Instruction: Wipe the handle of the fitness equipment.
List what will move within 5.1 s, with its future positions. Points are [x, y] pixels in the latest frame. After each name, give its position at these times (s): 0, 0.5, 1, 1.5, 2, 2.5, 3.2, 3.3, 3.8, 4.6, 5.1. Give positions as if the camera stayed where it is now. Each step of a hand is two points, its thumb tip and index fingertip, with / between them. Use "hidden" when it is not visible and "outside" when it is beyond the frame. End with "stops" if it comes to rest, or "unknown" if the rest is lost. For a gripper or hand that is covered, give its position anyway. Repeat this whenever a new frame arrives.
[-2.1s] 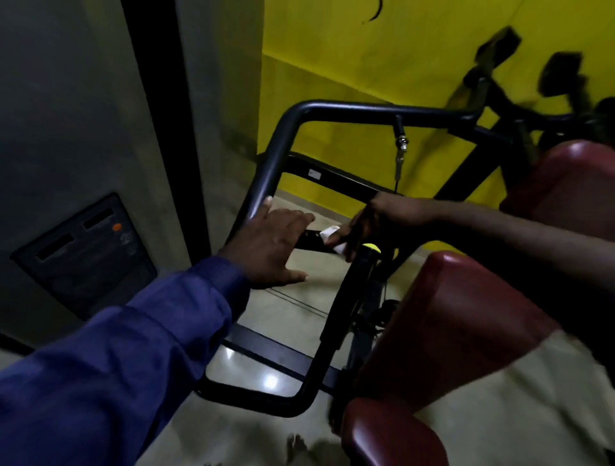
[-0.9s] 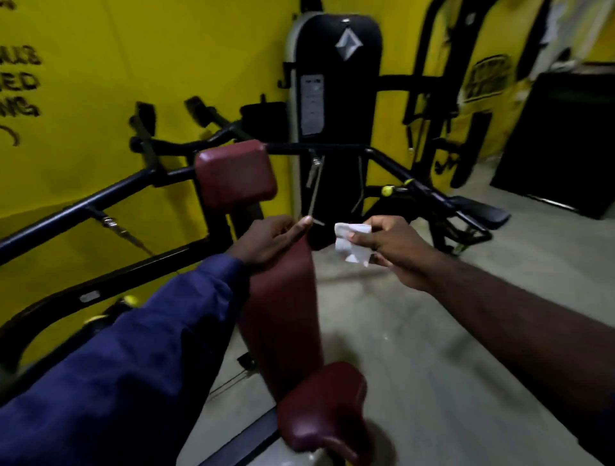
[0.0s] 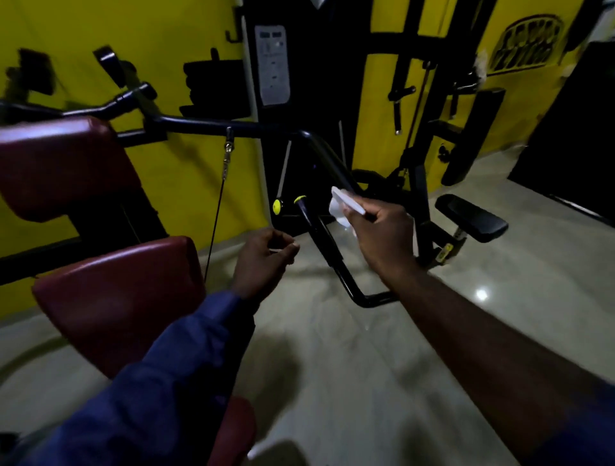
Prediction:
white wet wipe: [344, 207] [322, 238] [324, 245] [298, 198] [300, 201] [319, 233] [336, 261] [338, 267] [345, 197] [296, 209] [314, 226]
left hand: [295, 247]/[293, 246] [264, 223]/[268, 224] [268, 214]/[277, 226] [272, 230]/[287, 241] [263, 206]/[276, 223] [254, 211]/[273, 228] [308, 208]/[301, 202] [308, 209]/[303, 203] [306, 209]/[302, 213] [264, 228]/[274, 251] [263, 217]/[278, 236]
right hand: [345, 204]/[345, 194] [323, 244]/[324, 235] [317, 245]/[317, 236] [280, 180]/[292, 199] [279, 199]/[294, 202] [291, 234]/[313, 232] [331, 270]/[330, 269] [320, 275]/[335, 272] [343, 197]/[341, 190] [292, 202]/[296, 209] [292, 218]/[310, 227]

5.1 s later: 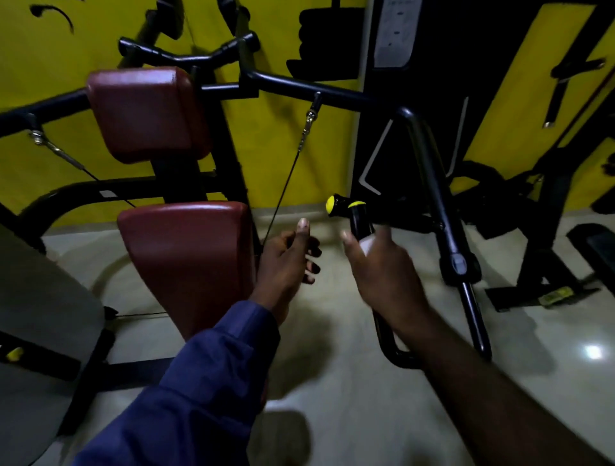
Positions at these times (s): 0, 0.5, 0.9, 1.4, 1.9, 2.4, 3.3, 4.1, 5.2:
white wet wipe: [366, 244] [379, 275] [389, 345] hidden hidden hidden hidden [403, 194] [346, 147]
left hand: [305, 219]/[320, 244] [308, 203]/[324, 230] [401, 241]/[377, 248] [403, 243]/[386, 257] [399, 270]/[388, 292] [386, 285]/[380, 300] [351, 410]/[377, 412] [327, 240]/[340, 257] [361, 197]/[353, 228]
right hand: [340, 228]/[363, 242] [344, 280]/[362, 289] [392, 346]/[396, 358] [366, 311]/[367, 314] [470, 302]/[467, 315] [474, 294]/[464, 304] [331, 296]/[348, 298] [401, 200]/[393, 185] [345, 133]/[328, 167]

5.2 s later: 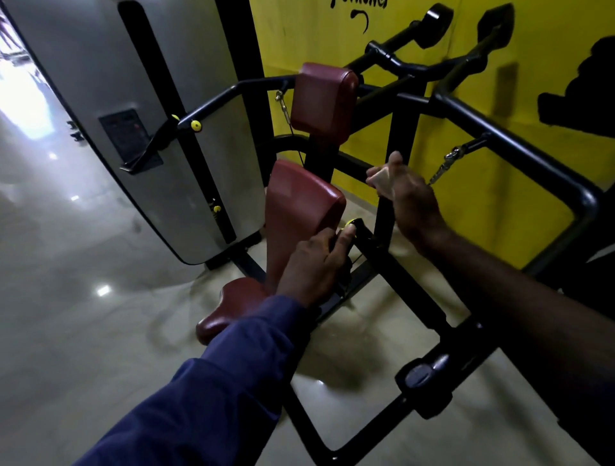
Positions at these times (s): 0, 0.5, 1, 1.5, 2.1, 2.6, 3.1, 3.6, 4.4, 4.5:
white wet wipe: [382, 181] [371, 196] [361, 210] [351, 223] [382, 263] [390, 284] [424, 303] [410, 280] [362, 256] [361, 252]
left hand: [345, 224]/[342, 252] [341, 228]/[340, 251] [342, 226]/[338, 256] [342, 227]/[337, 264] [340, 228]/[339, 262] [340, 230]/[335, 268] [341, 229]/[339, 263] [341, 229]/[336, 259] stops
right hand: [384, 166]/[357, 189] [338, 238]/[342, 245] [338, 233]/[341, 242] [351, 226]/[354, 229] [383, 275]/[370, 272] [414, 307]/[394, 305] [425, 317]/[419, 307] [394, 271]/[403, 298] [381, 211]/[370, 254] [405, 261]/[407, 292]

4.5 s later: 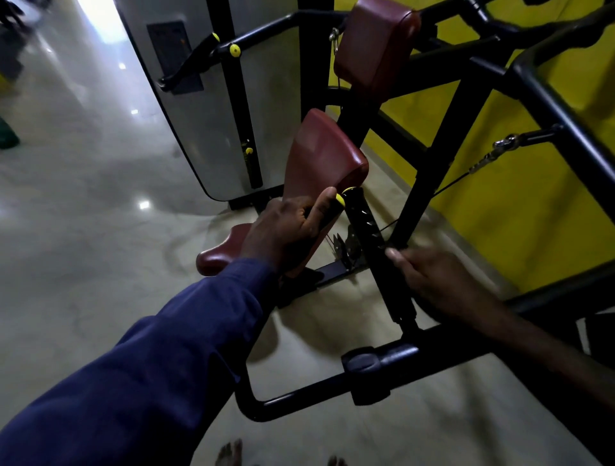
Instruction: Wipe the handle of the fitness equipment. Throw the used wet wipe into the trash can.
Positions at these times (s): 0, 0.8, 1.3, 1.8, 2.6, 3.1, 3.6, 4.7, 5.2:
white wet wipe: [348, 222] [351, 195] [379, 246] [388, 253] [386, 262] [403, 300] hidden [229, 122] outside
left hand: [330, 191]/[320, 223] [329, 190]/[320, 219] [331, 190]/[321, 223] [329, 191]/[321, 222] [330, 192]/[318, 229] [327, 195]/[313, 230] [330, 193]/[316, 231] [80, 127]/[96, 165] outside
right hand: [392, 245]/[386, 278] [357, 248]/[349, 229] [373, 315]/[361, 260] [380, 302]/[358, 266] [351, 262]/[373, 270] [396, 313]/[418, 285] [376, 299]/[401, 292] [225, 131]/[215, 110] outside

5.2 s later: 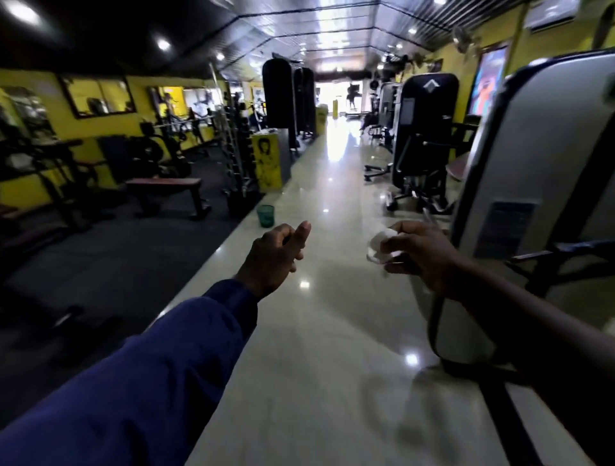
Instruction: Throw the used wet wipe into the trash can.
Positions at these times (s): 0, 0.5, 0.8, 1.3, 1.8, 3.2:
white wet wipe: [381, 246] [293, 170] [272, 143] [271, 129] [272, 123] [258, 181]
left hand: [309, 221]/[302, 249] [256, 162]/[250, 180] [244, 138]/[242, 153] [248, 123]/[248, 129] [253, 122]/[253, 127] [251, 167]/[251, 174]
right hand: [384, 251]/[386, 245] [293, 168]/[295, 170] [272, 148]/[275, 145] [270, 129]/[274, 128] [274, 122]/[274, 122] [260, 180]/[261, 180]

